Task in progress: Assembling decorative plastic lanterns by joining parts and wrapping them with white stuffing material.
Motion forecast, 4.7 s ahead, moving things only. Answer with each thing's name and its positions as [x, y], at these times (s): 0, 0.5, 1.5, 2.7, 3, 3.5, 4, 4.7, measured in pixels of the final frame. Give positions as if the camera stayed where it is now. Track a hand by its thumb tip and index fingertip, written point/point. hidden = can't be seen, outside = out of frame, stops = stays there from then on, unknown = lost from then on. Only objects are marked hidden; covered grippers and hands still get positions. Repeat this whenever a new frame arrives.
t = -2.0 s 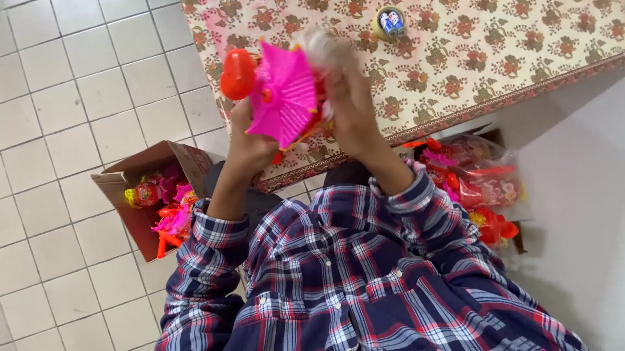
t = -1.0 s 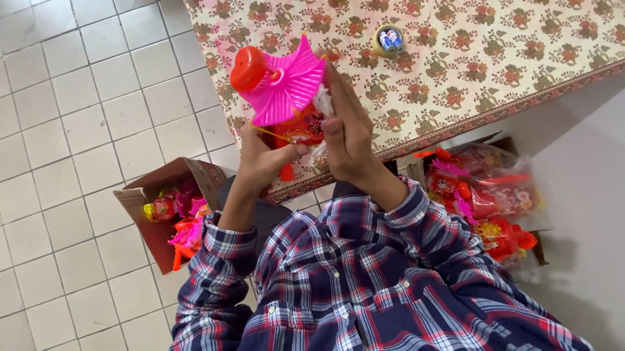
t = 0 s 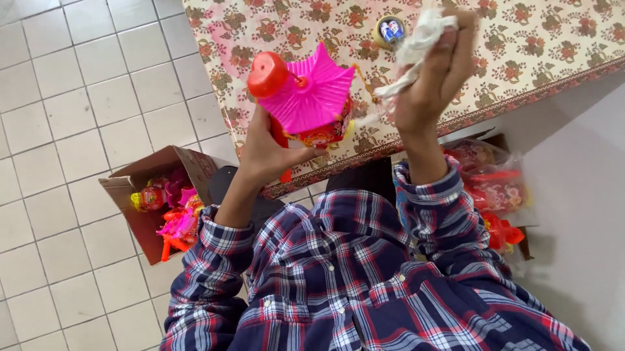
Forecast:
red plastic lantern with pink roof: [308, 99] [298, 104] [327, 116] [330, 141] [333, 138] [339, 135] [343, 147] [317, 107]
crumpled white stuffing material: [420, 47] [323, 106] [414, 75] [353, 102] [360, 93] [420, 53] [362, 111] [381, 71]
left hand: [324, 150]/[294, 94] [318, 142]/[280, 110] [321, 141]/[290, 123] [327, 159]/[300, 138] [330, 162]/[300, 134] [330, 157]/[311, 133] [328, 163]/[315, 138] [317, 142]/[289, 107]
right hand: [447, 36]/[424, 33] [322, 95]/[314, 40] [413, 58]/[415, 36] [356, 125]/[370, 99] [361, 109]/[379, 87] [409, 53]/[427, 39] [345, 123]/[349, 108] [389, 55]/[408, 43]

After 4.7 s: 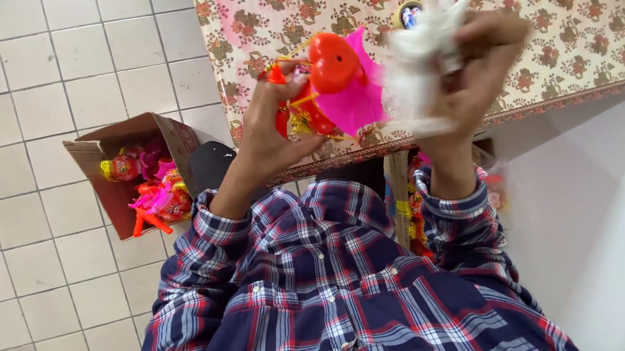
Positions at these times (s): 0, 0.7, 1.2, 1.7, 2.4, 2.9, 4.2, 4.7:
red plastic lantern with pink roof: [332, 93] [323, 87] [319, 88] [325, 87] [318, 83] [314, 76] [275, 43] [314, 35]
crumpled white stuffing material: [420, 63] [386, 69] [371, 92] [377, 89] [356, 128] [338, 98] [314, 76] [390, 36]
left hand: [326, 131]/[302, 89] [324, 125]/[297, 91] [320, 124]/[290, 89] [324, 123]/[299, 92] [326, 118]/[295, 90] [316, 124]/[301, 100] [289, 105]/[249, 63] [296, 85]/[270, 11]
right hand: [435, 47]/[456, 36] [392, 79]/[385, 66] [365, 114]/[369, 117] [357, 103]/[365, 97] [352, 111]/[355, 109] [343, 103]/[353, 96] [314, 110]/[313, 95] [360, 86]/[350, 71]

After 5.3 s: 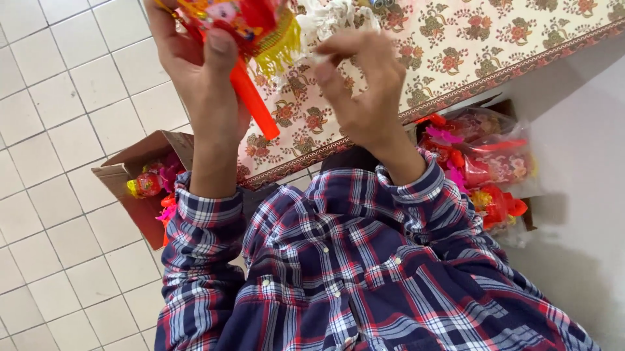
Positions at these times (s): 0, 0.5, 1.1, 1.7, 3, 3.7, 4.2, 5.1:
red plastic lantern with pink roof: [239, 18] [231, 6] [224, 13] [269, 62] [156, 151] [163, 122] [155, 131] [103, 207]
left hand: [216, 45]/outside [198, 30]/outside [196, 73]/outside [230, 79]/[126, 25] [151, 134]/[135, 126] [175, 125]/[152, 126] [169, 129]/[158, 123] [342, 102]/[319, 48]
right hand: [319, 70]/[315, 53] [287, 95]/[291, 105] [295, 69]/[309, 88] [337, 46]/outside [167, 120]/[161, 106] [180, 123]/[165, 103] [184, 128]/[174, 120] [361, 82]/[353, 70]

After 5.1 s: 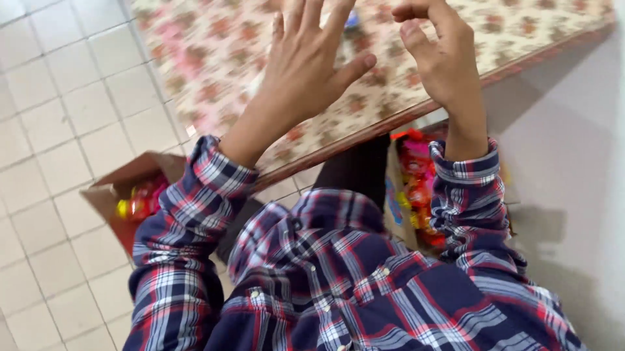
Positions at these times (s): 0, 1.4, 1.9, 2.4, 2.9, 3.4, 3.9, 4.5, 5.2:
orange handle tube: hidden outside outside outside outside [203, 51] [207, 76] [211, 86] [210, 81]
orange handle cap: hidden hidden hidden hidden hidden [201, 29] [187, 47] [209, 53] [204, 52]
left hand: [375, 54]/outside outside outside unknown

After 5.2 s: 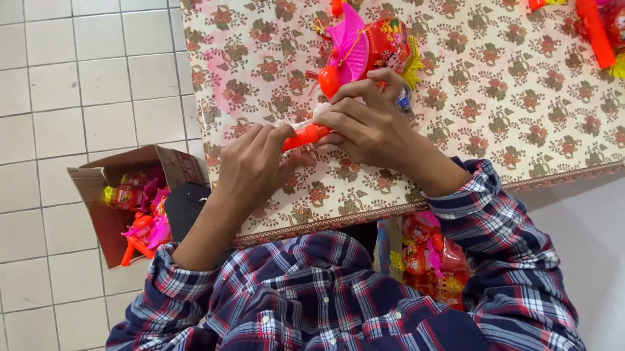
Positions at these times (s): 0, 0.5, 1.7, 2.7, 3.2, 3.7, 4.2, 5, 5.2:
orange handle tube: [293, 140] [289, 144] [292, 143] [284, 144] [323, 141] [321, 157] [325, 164] [330, 165] [325, 156]
orange handle cap: [318, 132] [313, 137] [310, 138] [316, 92] stops
pair of blue and white batteries: [403, 99] [403, 99] [403, 99] [399, 98] [396, 98] [357, 167] [343, 168] [347, 172] [333, 160]
left hand: [309, 153]/[291, 128] [311, 160]/[288, 131] [310, 155]/[290, 138] [304, 154]/[294, 116] [332, 148]/[337, 129] [340, 167]/[337, 144] [343, 176]/[337, 154] [342, 177]/[341, 154] [334, 169]/[335, 143]
right hand: [314, 140]/[316, 118] [312, 142]/[312, 125] [311, 139]/[310, 127] [344, 85]/[329, 68] [392, 116]/[395, 96] [373, 169]/[367, 159] [352, 168]/[340, 150] [335, 187]/[355, 178] [347, 169]/[348, 165]

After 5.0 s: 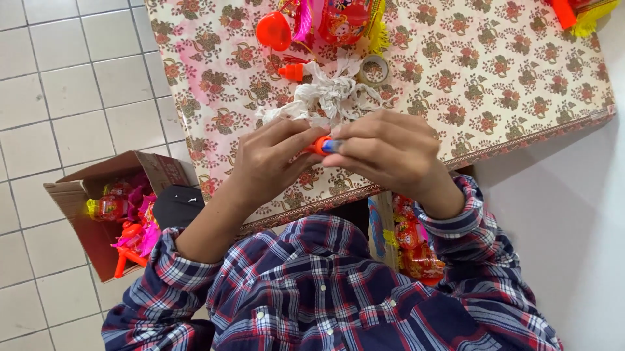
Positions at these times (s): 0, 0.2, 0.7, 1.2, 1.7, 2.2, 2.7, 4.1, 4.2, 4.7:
orange handle tube: [315, 146] [309, 138] [252, 114] [258, 111] [262, 101] [252, 112] [256, 102] [259, 106] [259, 104] [264, 113]
orange handle cap: [292, 72] [292, 72] [293, 73] [290, 46] [259, 69] [258, 72] [257, 74] [263, 67] stops
pair of blue and white batteries: [332, 146] [317, 138] [264, 102] [274, 97] [263, 87] hidden hidden hidden hidden hidden
left hand: [328, 154]/[325, 131] [320, 146]/[317, 120] [259, 121]/[263, 98] [272, 110]/[264, 98] [262, 109]/[262, 90] [272, 110]/[252, 96] [250, 100]/[264, 109] [285, 113]/[252, 113] [273, 107]/[259, 106] [272, 108]/[272, 118]
right hand: [323, 162]/[340, 150] [332, 144]/[332, 140] [313, 75]/[310, 73] [277, 59]/[274, 48] [275, 70]/[262, 56] [266, 87]/[256, 64] [264, 89]/[252, 65] [268, 80]/[263, 62] [272, 79]/[262, 62] [275, 79]/[262, 62]

